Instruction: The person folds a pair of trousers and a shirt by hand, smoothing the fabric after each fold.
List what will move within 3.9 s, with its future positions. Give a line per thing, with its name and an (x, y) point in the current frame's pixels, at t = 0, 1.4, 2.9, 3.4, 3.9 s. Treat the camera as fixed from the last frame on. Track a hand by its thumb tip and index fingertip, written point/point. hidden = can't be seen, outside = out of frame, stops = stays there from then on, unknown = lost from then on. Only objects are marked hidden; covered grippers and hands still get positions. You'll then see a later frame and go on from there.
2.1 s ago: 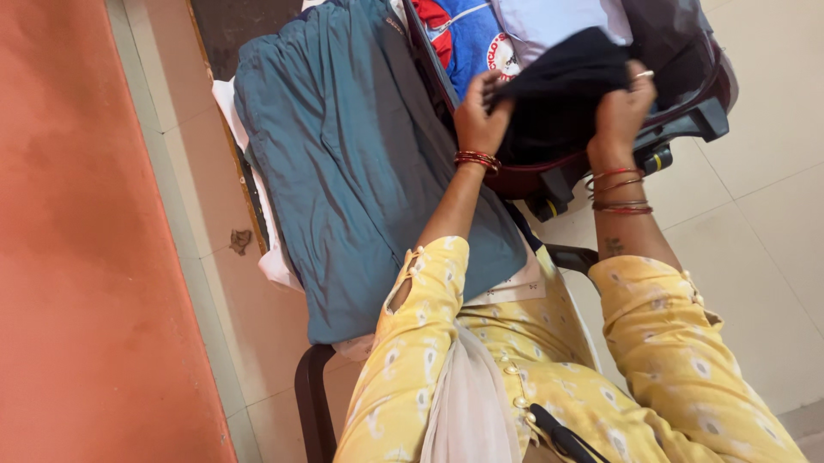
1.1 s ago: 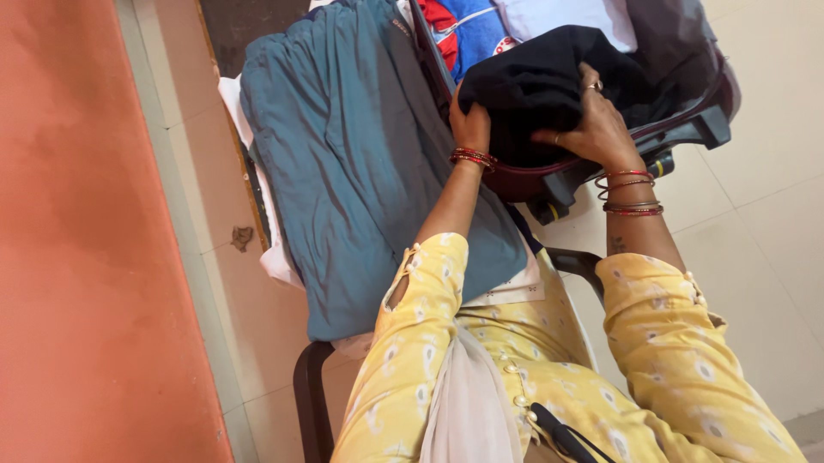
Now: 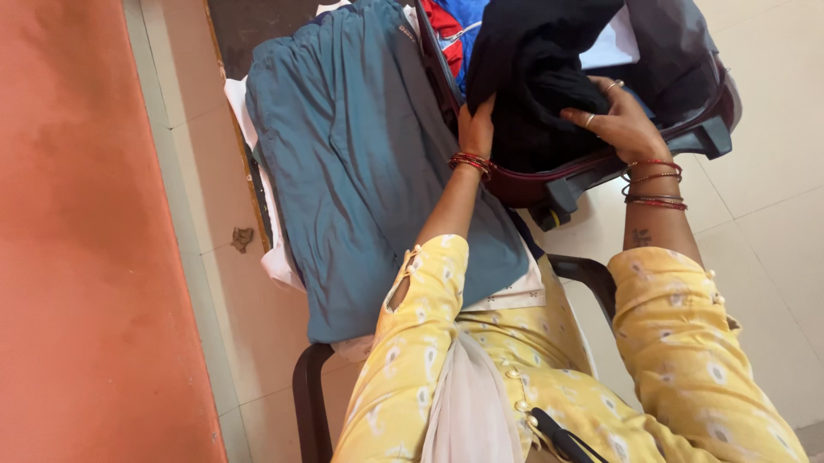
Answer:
black trousers: (541, 77) (551, 73) (382, 167) (378, 181) (467, 168)
left hand: (490, 94)/(497, 96) (554, 116)/(521, 101) (157, 236)/(149, 208) (458, 238)/(425, 180) (392, 232)/(362, 209)
right hand: (568, 112)/(579, 81) (638, 82)/(613, 105) (673, 62)/(687, 50) (453, 233)/(438, 192) (549, 183)/(542, 138)

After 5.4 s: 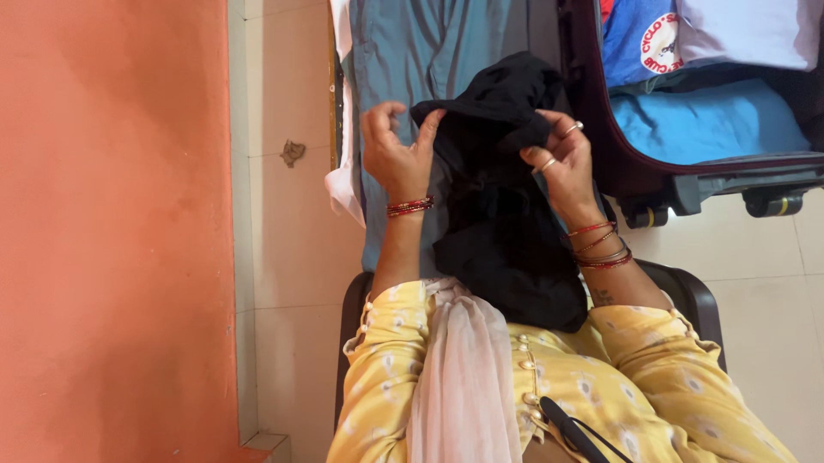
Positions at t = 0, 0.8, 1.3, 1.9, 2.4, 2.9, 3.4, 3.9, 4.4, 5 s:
black trousers: (500, 186) (504, 196) (506, 212) (511, 203) (511, 209) (502, 158) (478, 157) (483, 155) stops
left hand: (436, 109)/(401, 114) (455, 154)/(453, 121) (499, 176)/(491, 163) (512, 159)/(488, 113) (500, 181)/(503, 120) (396, 111)/(397, 83) (445, 142)/(397, 131) (460, 156)/(444, 159) (435, 158)/(392, 153) (409, 158)/(373, 158)
right hand: (525, 147)/(532, 115) (520, 169)/(548, 93) (526, 150)/(526, 125) (560, 132)/(551, 99) (520, 166)/(523, 134) (631, 65)/(624, 100) (493, 139)/(517, 103) (485, 131)/(498, 135) (560, 127)/(555, 133) (540, 135)/(568, 88)

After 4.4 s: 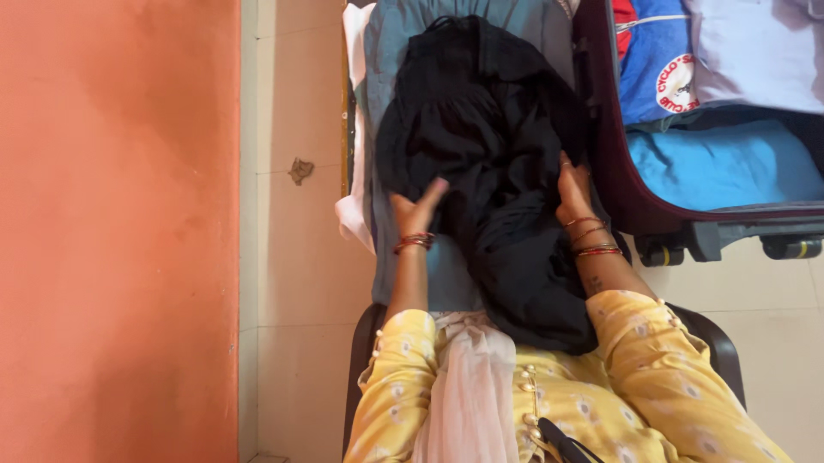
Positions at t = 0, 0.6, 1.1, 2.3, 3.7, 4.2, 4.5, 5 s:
black trousers: (492, 174) (493, 177) (484, 174) (473, 89) (523, 130) (506, 130) (510, 135) (515, 148)
left hand: (440, 182)/(397, 175) (414, 181)/(377, 178) (422, 132)/(390, 133) (406, 5)/outside (528, 228)/(508, 199) (487, 223)/(480, 230) (394, 203)/(395, 217) (446, 217)/(444, 209)
right hand: (564, 151)/(559, 155) (545, 161)/(572, 115) (516, 107)/(543, 65) outside (617, 231)/(630, 197) (576, 236)/(573, 220) (629, 208)/(595, 196) (605, 214)/(576, 208)

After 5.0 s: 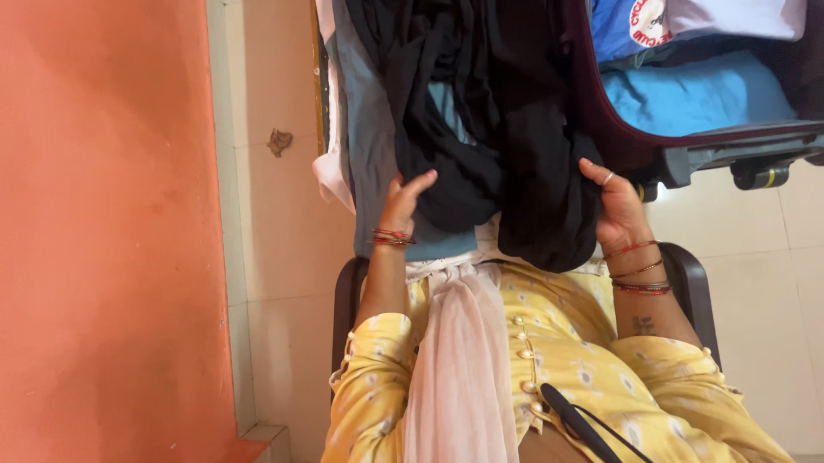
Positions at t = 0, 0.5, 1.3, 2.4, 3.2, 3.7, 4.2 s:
black trousers: (496, 96) (490, 88) (441, 96) (468, 95) (501, 85) (490, 87) (481, 80)
left hand: (430, 173)/(429, 167) (452, 178)/(451, 178) (367, 141)/(387, 120) (492, 203)/(479, 177) (524, 191)/(537, 199) (428, 165)/(443, 147) (433, 170)/(449, 161)
right hand: (586, 157)/(558, 155) (589, 124)/(553, 115) (537, 176)/(535, 167) (539, 186)/(536, 166) (615, 174)/(585, 161) (633, 169)/(606, 150) (606, 173)/(597, 163)

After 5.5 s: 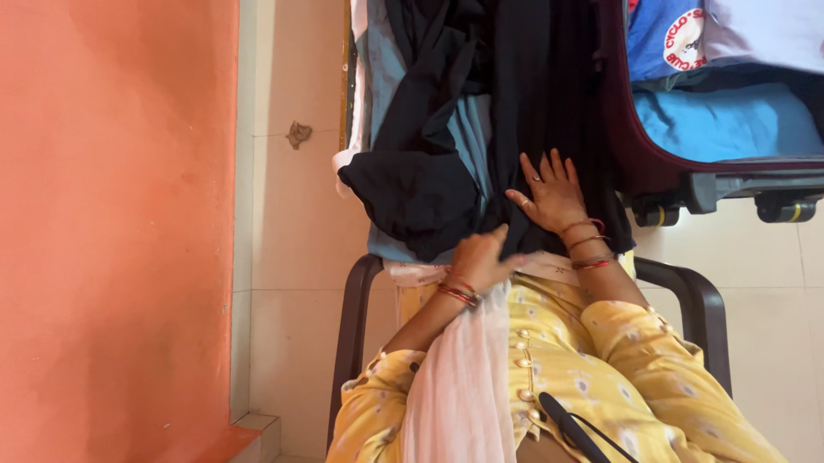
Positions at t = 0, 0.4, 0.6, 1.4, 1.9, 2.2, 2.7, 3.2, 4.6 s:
black trousers: (502, 109) (492, 106) (491, 117) (493, 112) (495, 91) (473, 98) (482, 107) (481, 106) (479, 91)
left hand: (519, 252)/(502, 229) (441, 202)/(426, 191) (463, 231)/(453, 218) (423, 205)/(398, 203) (325, 97)/(332, 70) (378, 164)/(341, 157) (474, 166)/(443, 128) (475, 182)/(448, 153) (492, 100)/(465, 93)
right hand: (507, 190)/(523, 147) (509, 182)/(527, 150) (530, 157)/(524, 148) (548, 155)/(525, 119) (600, 73)/(609, 23) (540, 172)/(538, 153) (513, 165)/(536, 120) (499, 178)/(512, 139) (492, 182)/(515, 133)

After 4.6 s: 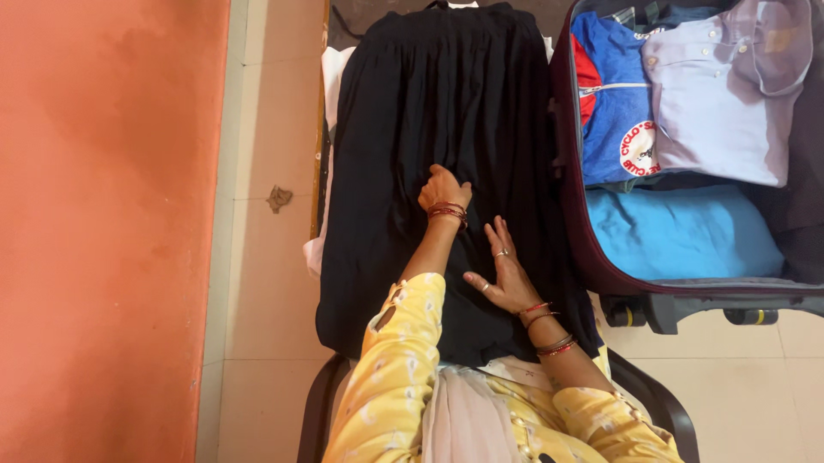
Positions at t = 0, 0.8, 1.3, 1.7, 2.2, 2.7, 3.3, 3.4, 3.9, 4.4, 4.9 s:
black trousers: (453, 180) (451, 185) (446, 196) (445, 195) (445, 196) (442, 192) (436, 204) (441, 199) (450, 193) stops
left hand: (466, 185)/(440, 177) (475, 200)/(460, 198) (461, 192)/(459, 190) (461, 220)/(464, 213) (441, 239)/(450, 226) (455, 226)/(446, 232) (458, 223)/(453, 196) (443, 225)/(436, 197) (459, 264)/(448, 269) (426, 250)/(401, 227) (454, 234)/(411, 204)
right hand: (466, 276)/(488, 226) (499, 246)/(498, 238) (484, 262)/(502, 229) (496, 253)/(495, 249) (476, 268)/(487, 260) (490, 251)/(491, 250) (505, 243)/(498, 231) (498, 246)/(496, 228) (481, 261)/(490, 234) (474, 281)/(479, 242) (494, 245)/(515, 207)

